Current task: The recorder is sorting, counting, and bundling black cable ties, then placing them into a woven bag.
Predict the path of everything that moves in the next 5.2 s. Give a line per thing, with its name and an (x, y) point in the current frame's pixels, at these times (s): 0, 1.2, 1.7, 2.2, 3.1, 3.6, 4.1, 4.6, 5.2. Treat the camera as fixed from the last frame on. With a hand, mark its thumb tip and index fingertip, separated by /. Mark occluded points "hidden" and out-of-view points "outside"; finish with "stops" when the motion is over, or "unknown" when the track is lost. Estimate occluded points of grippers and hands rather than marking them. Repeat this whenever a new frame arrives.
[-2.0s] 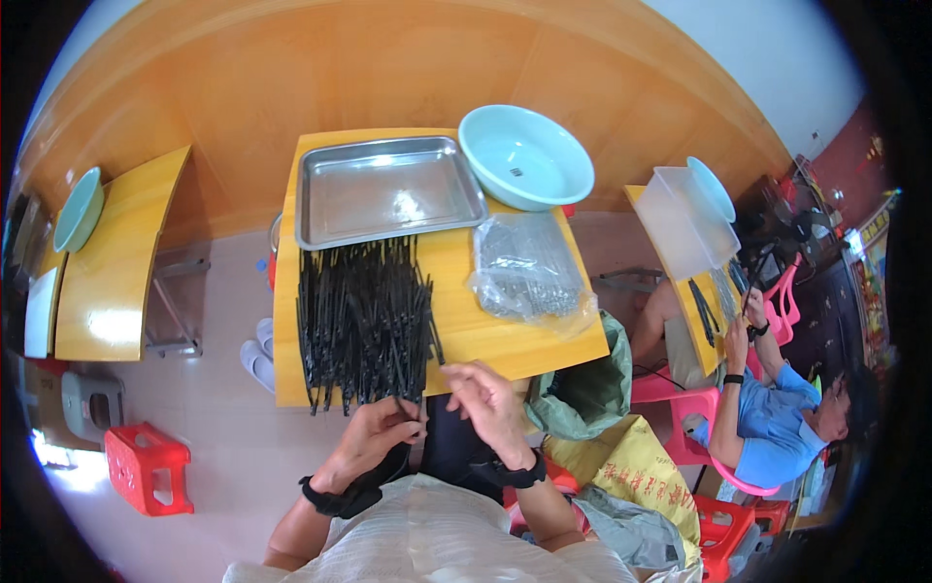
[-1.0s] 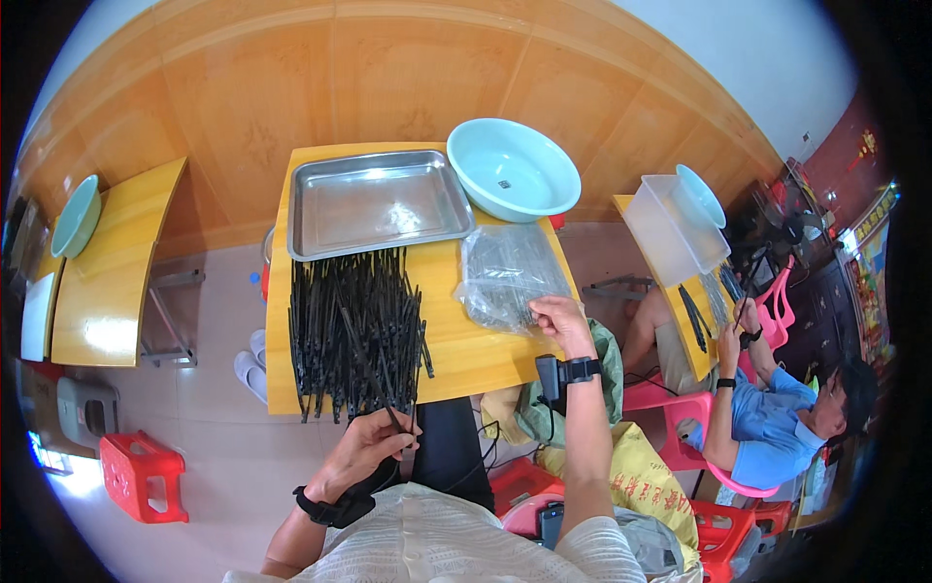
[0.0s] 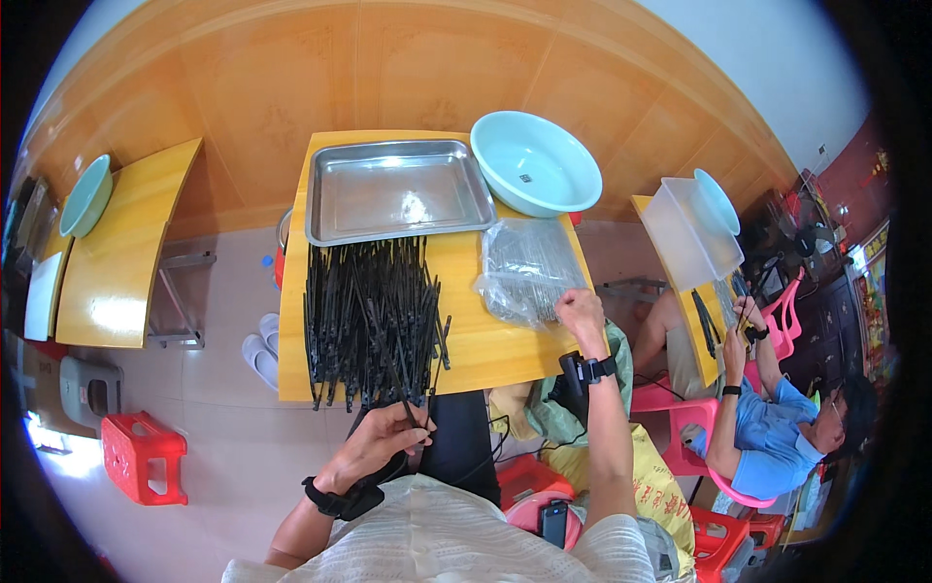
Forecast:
black hinged rib strip: (438, 364) (447, 368) (437, 365) (465, 373) (487, 386) (491, 395) (494, 401) (476, 394) (464, 382)
thin silver metal wire: hidden hidden hidden hidden hidden hidden hidden (468, 339) (474, 366)
left hand: (424, 433)/(426, 430) (428, 431)/(435, 429) (421, 427)/(427, 424) (430, 423)/(437, 406) (436, 430)/(432, 372) (439, 432)/(438, 375) (439, 434)/(440, 383) (426, 414)/(429, 415) (435, 423)/(434, 423)
right hand: (560, 305)/(559, 305) (548, 302)/(547, 304) (577, 334)/(579, 340) (593, 347)/(593, 348) (453, 393)/(454, 382) (451, 393)/(450, 386) (449, 393)/(448, 383) (439, 397)/(444, 384) (475, 366)/(463, 372)

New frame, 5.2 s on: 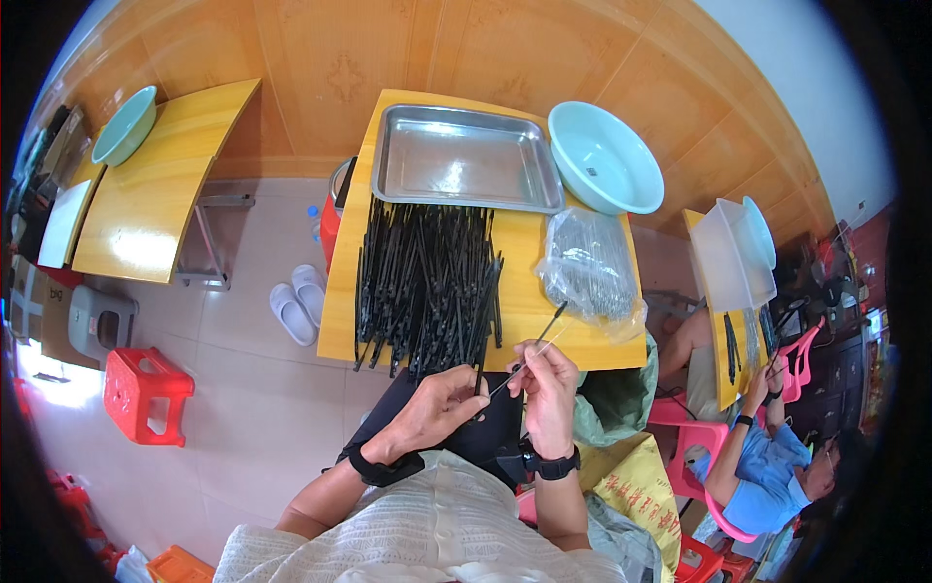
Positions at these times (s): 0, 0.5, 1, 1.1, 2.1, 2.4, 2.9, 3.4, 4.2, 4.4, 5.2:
black hinged rib strip: (521, 361) (512, 362) (509, 364) (509, 365) (482, 338) (521, 317) (523, 307) (532, 313) stops
black hinged rib strip: hidden hidden hidden hidden (497, 306) (497, 306) (497, 306) (500, 304) hidden hidden (634, 461)
thin silver metal wire: (533, 347) (516, 356) (514, 355) (514, 356) (478, 300) hidden hidden hidden hidden hidden hidden
left hand: (483, 399)/(482, 399) (481, 399)/(477, 400) (485, 405)/(478, 403) (484, 407)/(477, 404) (478, 393)/(482, 376) (486, 398)/(490, 377) (487, 406)/(493, 394) (493, 401)/(500, 362) (483, 376)/(482, 332) (494, 382)/(498, 349) (502, 408)/(511, 399)
right hand: (535, 348)/(520, 352) (517, 353)/(542, 319) (507, 359)/(531, 327) (504, 361)/(529, 328) (483, 411)/(490, 372) (525, 378)/(532, 351) (529, 346)/(535, 330) (505, 327)/(511, 312) (544, 425)/(551, 414) (577, 450)/(587, 451) (600, 462)/(606, 465)

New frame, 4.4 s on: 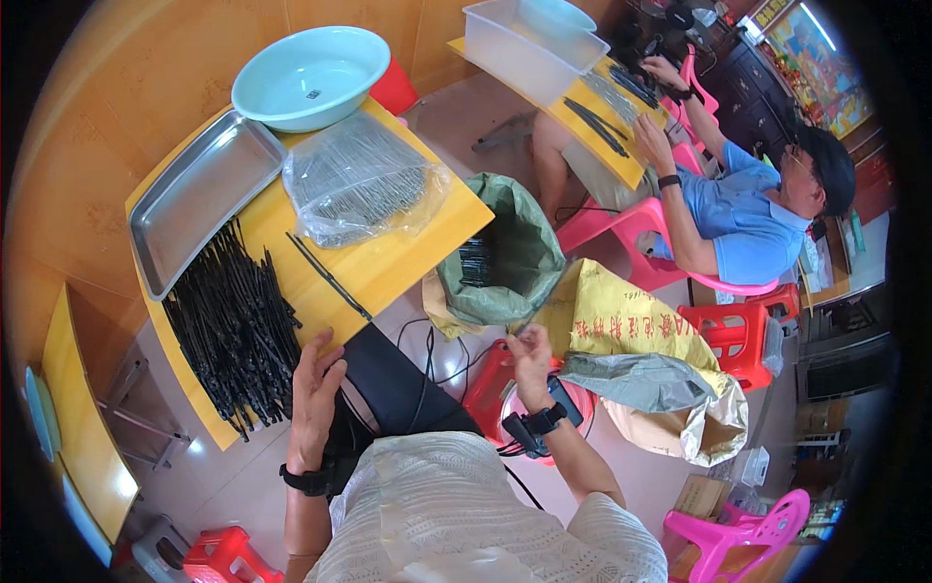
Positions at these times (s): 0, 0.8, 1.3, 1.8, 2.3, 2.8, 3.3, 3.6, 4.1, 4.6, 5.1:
black hinged rib strip: hidden (578, 305) (274, 314) (257, 355) (281, 340) (263, 332) stops
left hand: (340, 365)/(326, 331) (367, 380)/(372, 364) (312, 380)/(320, 357) (298, 381)/(297, 382) (306, 384)/(296, 374) (302, 386)/(288, 380) (302, 394)/(288, 386) stops
right hand: (507, 340)/(518, 333) (551, 325)/(559, 324) (340, 373)/(325, 352) (325, 373)/(315, 368) (300, 355)/(300, 346) (379, 201)/(384, 198) (369, 190)/(377, 189) (369, 184)/(379, 181) (373, 182)/(377, 184) (391, 198)/(398, 194) (402, 208)/(404, 202)

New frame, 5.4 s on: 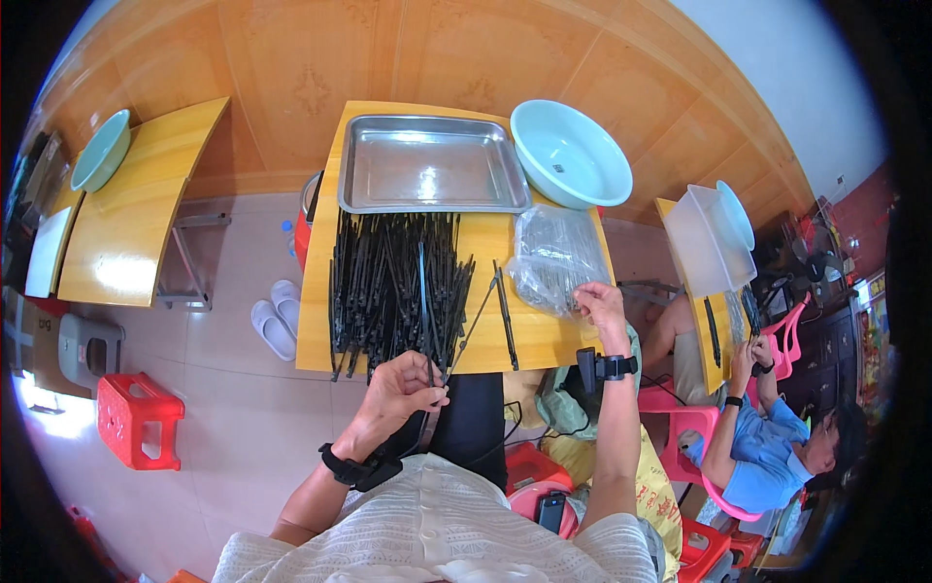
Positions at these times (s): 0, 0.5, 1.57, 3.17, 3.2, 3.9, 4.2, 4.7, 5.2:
black hinged rib strip: (467, 334) (462, 334) (513, 362) (487, 375) (487, 374) (476, 369) (478, 368) (475, 371) (469, 377)
thin silver metal wire: hidden hidden hidden (511, 349) (514, 346) (494, 354) (502, 348) (495, 346) (480, 366)
left hand: (441, 391)/(434, 377) (438, 390)/(431, 378) (467, 418)/(469, 397) (457, 407)/(452, 401) (458, 406)/(452, 403) (457, 402)/(451, 405) (455, 406)/(445, 408) (455, 416)/(449, 414) (456, 408)/(453, 410)
right hand: (574, 294)/(575, 295) (601, 339)/(603, 341) (545, 376)/(541, 369) (477, 388)/(478, 374) (476, 388)/(476, 374) (491, 363)/(488, 355) (490, 363)/(490, 347) (477, 367)/(501, 335) (470, 373)/(490, 337)

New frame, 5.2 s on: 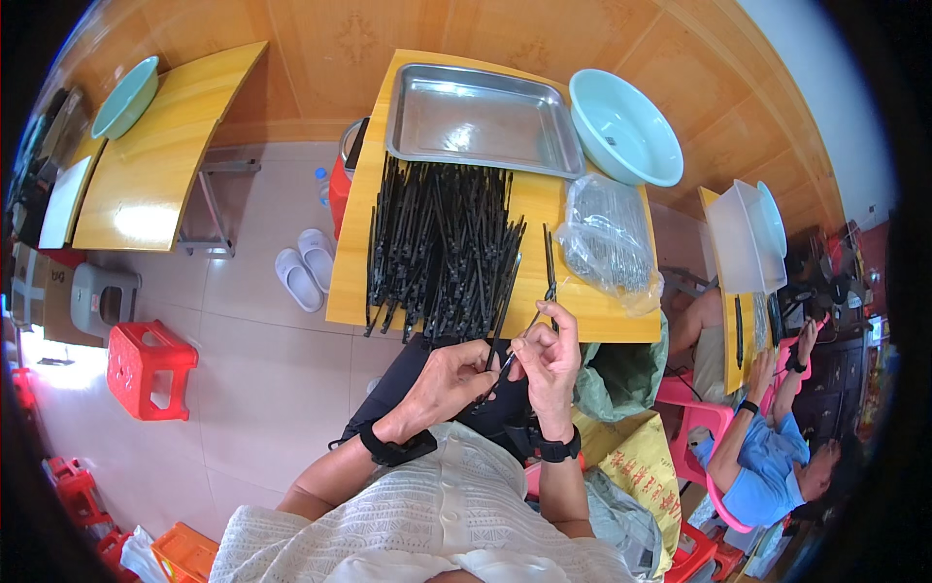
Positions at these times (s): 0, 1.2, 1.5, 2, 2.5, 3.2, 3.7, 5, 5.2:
black hinged rib strip: (520, 344) (496, 307) (550, 278) stops
black hinged rib strip: hidden hidden hidden (507, 263) (507, 263) (521, 266) (526, 270) (542, 297) (546, 310)
left hand: (495, 376)/(491, 377) (502, 366)/(499, 350) (504, 366)/(504, 347) (495, 376)/(496, 366) (495, 387)/(498, 379) outside/(602, 579) (543, 494)/(582, 470) (520, 344)/(522, 348) (518, 349)/(520, 348)
right hand: (515, 339)/(539, 304) (507, 377)/(513, 344) (555, 330)/(561, 309) (521, 319)/(536, 300) (497, 317)/(503, 301) (500, 310)/(514, 296) (519, 317)/(528, 298) (550, 337)/(548, 331) (540, 328)/(541, 325)

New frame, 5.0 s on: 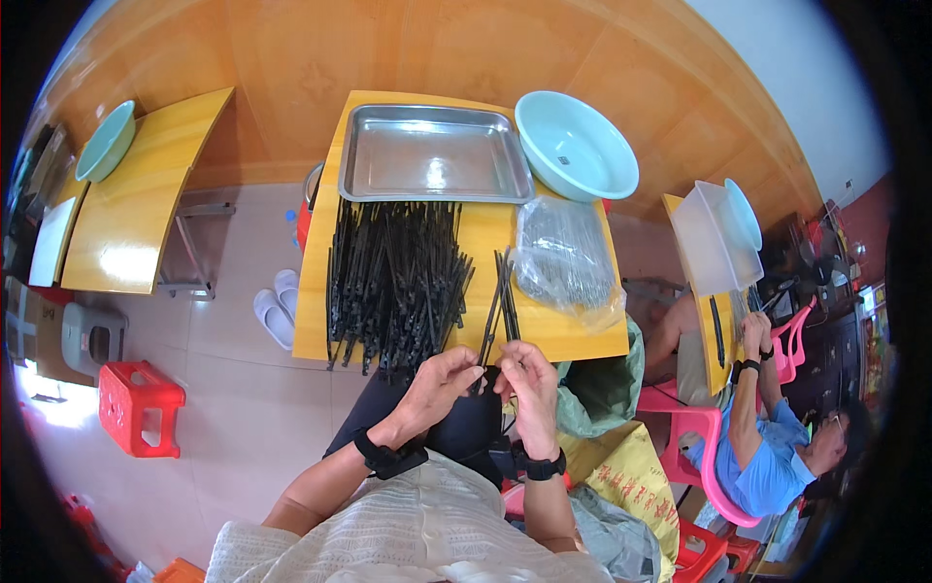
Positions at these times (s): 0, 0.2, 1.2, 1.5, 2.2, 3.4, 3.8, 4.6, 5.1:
black hinged rib strip: (491, 324) (497, 336) (494, 330) (498, 335) (525, 359) (526, 379) (524, 378) (507, 365) (496, 364)
thin silver metal wire: hidden hidden hidden hidden hidden hidden (522, 380) (529, 343) (509, 348)
left hand: (476, 370)/(479, 374) (475, 375)/(478, 373) (471, 382)/(467, 367) (473, 387)/(471, 372) (484, 400)/(480, 373) (475, 412)/(481, 369) (476, 402)/(473, 388) (475, 401)/(472, 398) (472, 400)/(470, 398)
right hand: (504, 361)/(503, 355) (493, 353)/(495, 350) (595, 308)/(594, 300) (606, 327)/(605, 327) (523, 372)/(524, 366) (485, 380)/(480, 378) (490, 380)/(488, 382) (523, 353)/(516, 355) (505, 353)/(530, 321)

